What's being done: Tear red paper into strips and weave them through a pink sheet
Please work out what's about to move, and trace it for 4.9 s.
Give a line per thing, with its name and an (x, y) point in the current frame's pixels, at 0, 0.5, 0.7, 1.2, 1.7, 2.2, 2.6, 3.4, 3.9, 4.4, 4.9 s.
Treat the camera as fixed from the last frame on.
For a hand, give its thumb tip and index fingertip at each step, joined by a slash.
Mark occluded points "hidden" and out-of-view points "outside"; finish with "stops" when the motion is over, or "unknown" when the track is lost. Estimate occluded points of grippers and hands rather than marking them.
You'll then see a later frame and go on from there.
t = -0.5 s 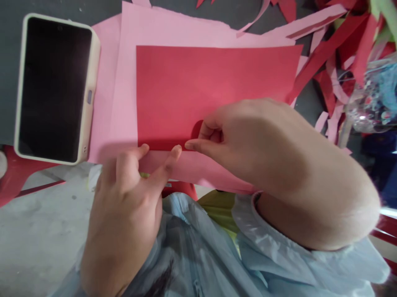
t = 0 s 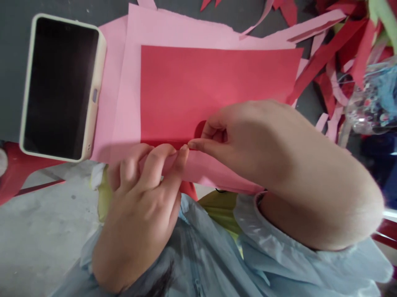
red paper sheet with folded edge: (215, 97) (214, 98) (213, 97) (213, 96) (215, 97) (217, 100) (213, 100) (209, 98) stops
left hand: (167, 183)/(187, 154) (169, 176)/(186, 149) (168, 175)/(187, 148) (168, 175)/(192, 150) (175, 181)/(198, 163) (128, 178)/(149, 155) (137, 175)/(156, 148) (181, 174)/(193, 149) (184, 173)/(194, 146) (189, 174)/(198, 149) (206, 179)/(218, 150)
right hand: (201, 140)/(215, 155) (238, 145)/(262, 167) (230, 137)/(261, 156) (237, 139)/(254, 153) (232, 138)/(251, 150) (238, 148)/(261, 154) (237, 145)/(255, 154) (230, 141)/(246, 161) (236, 143)/(251, 158) (241, 138)/(269, 155) (241, 141)/(254, 157)

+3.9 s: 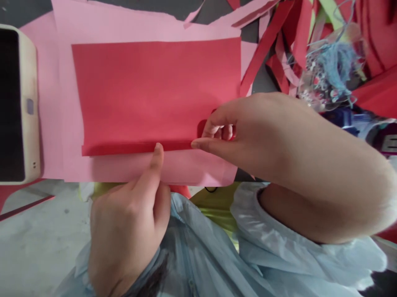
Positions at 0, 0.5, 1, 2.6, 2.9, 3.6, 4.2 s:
red paper sheet with folded edge: (160, 97) (161, 96) (162, 97) (134, 106) (136, 106) (134, 103) (132, 101)
left hand: (149, 179)/(159, 150) (154, 180)/(164, 152) (174, 181)/(185, 150) (101, 189)/(100, 156) (115, 189)/(124, 154) (145, 188)/(162, 152) (159, 185)/(168, 150)
right hand: (202, 140)/(216, 154) (204, 135)/(228, 149) (205, 137)/(217, 152) (174, 143)/(182, 151) (167, 143)/(176, 151) (201, 142)/(210, 156) (203, 139)/(209, 151)

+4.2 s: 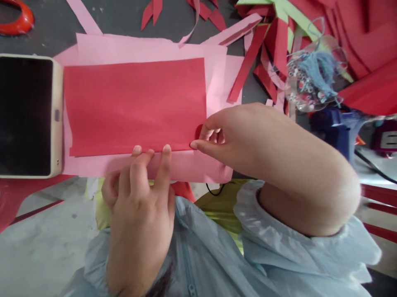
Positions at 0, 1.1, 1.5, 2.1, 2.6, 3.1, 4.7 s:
left hand: (162, 182)/(169, 150) (163, 178)/(179, 149) (173, 179)/(180, 151) (176, 178)/(183, 151) (179, 179)/(190, 150) (178, 177)/(195, 149) (174, 177)/(186, 148)
right hand: (201, 140)/(207, 151) (203, 139)/(207, 148) (202, 137)/(207, 148) (207, 136)/(211, 145) (218, 135)/(214, 149) (225, 124)/(226, 143) (208, 133)/(211, 138)

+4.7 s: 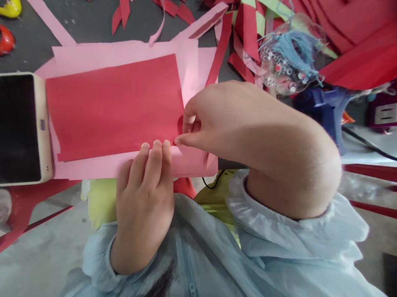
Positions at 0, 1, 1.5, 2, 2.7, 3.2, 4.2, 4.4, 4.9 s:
red paper sheet with folded edge: (119, 108) (115, 117) (119, 118) (116, 118) (119, 114) (115, 111) (114, 115) (109, 117) (116, 115)
left hand: (160, 175)/(168, 145) (112, 188)/(114, 156) (95, 194)/(98, 160) (107, 192)/(113, 161) (115, 187)/(119, 157) (116, 183)/(118, 150) (146, 172)/(164, 139) (117, 162)/(132, 137) (38, 124)/(62, 100)

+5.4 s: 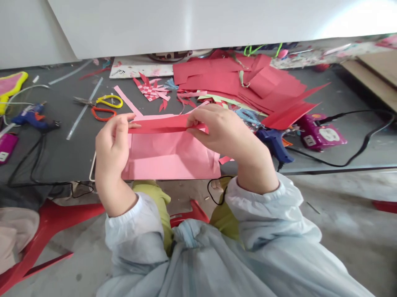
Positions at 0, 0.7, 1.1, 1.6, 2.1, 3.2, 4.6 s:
red paper sheet with folded edge: (163, 125) (179, 138) (184, 152) (183, 155) (188, 155) (186, 157) (190, 171)
left hand: (124, 117)/(135, 117) (136, 125)/(137, 130) (145, 122)/(141, 129) (153, 124)/(149, 126) (160, 131)/(155, 133) (154, 124)/(151, 126) (173, 142)/(170, 147)
right hand: (196, 128)/(190, 131) (229, 106)/(219, 115) (213, 127)/(206, 131) (195, 131)/(193, 135) (194, 129)/(184, 131) (188, 127)/(177, 137) (184, 148)/(183, 150)

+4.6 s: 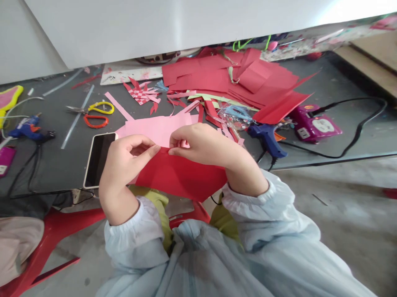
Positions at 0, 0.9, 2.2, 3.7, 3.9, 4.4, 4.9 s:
red paper sheet with folded edge: (180, 174) (174, 171) (168, 168) (178, 170) stops
left hand: (160, 147)/(158, 152) (151, 143)/(151, 144) (144, 133)/(145, 135) (161, 148)/(164, 150) (162, 148)/(165, 151) (160, 148)/(164, 151) (159, 147)/(164, 154)
right hand: (173, 151)/(174, 152) (174, 155)/(174, 159) (166, 160)/(168, 157) (170, 151)/(171, 149) (172, 150)/(171, 150) stops

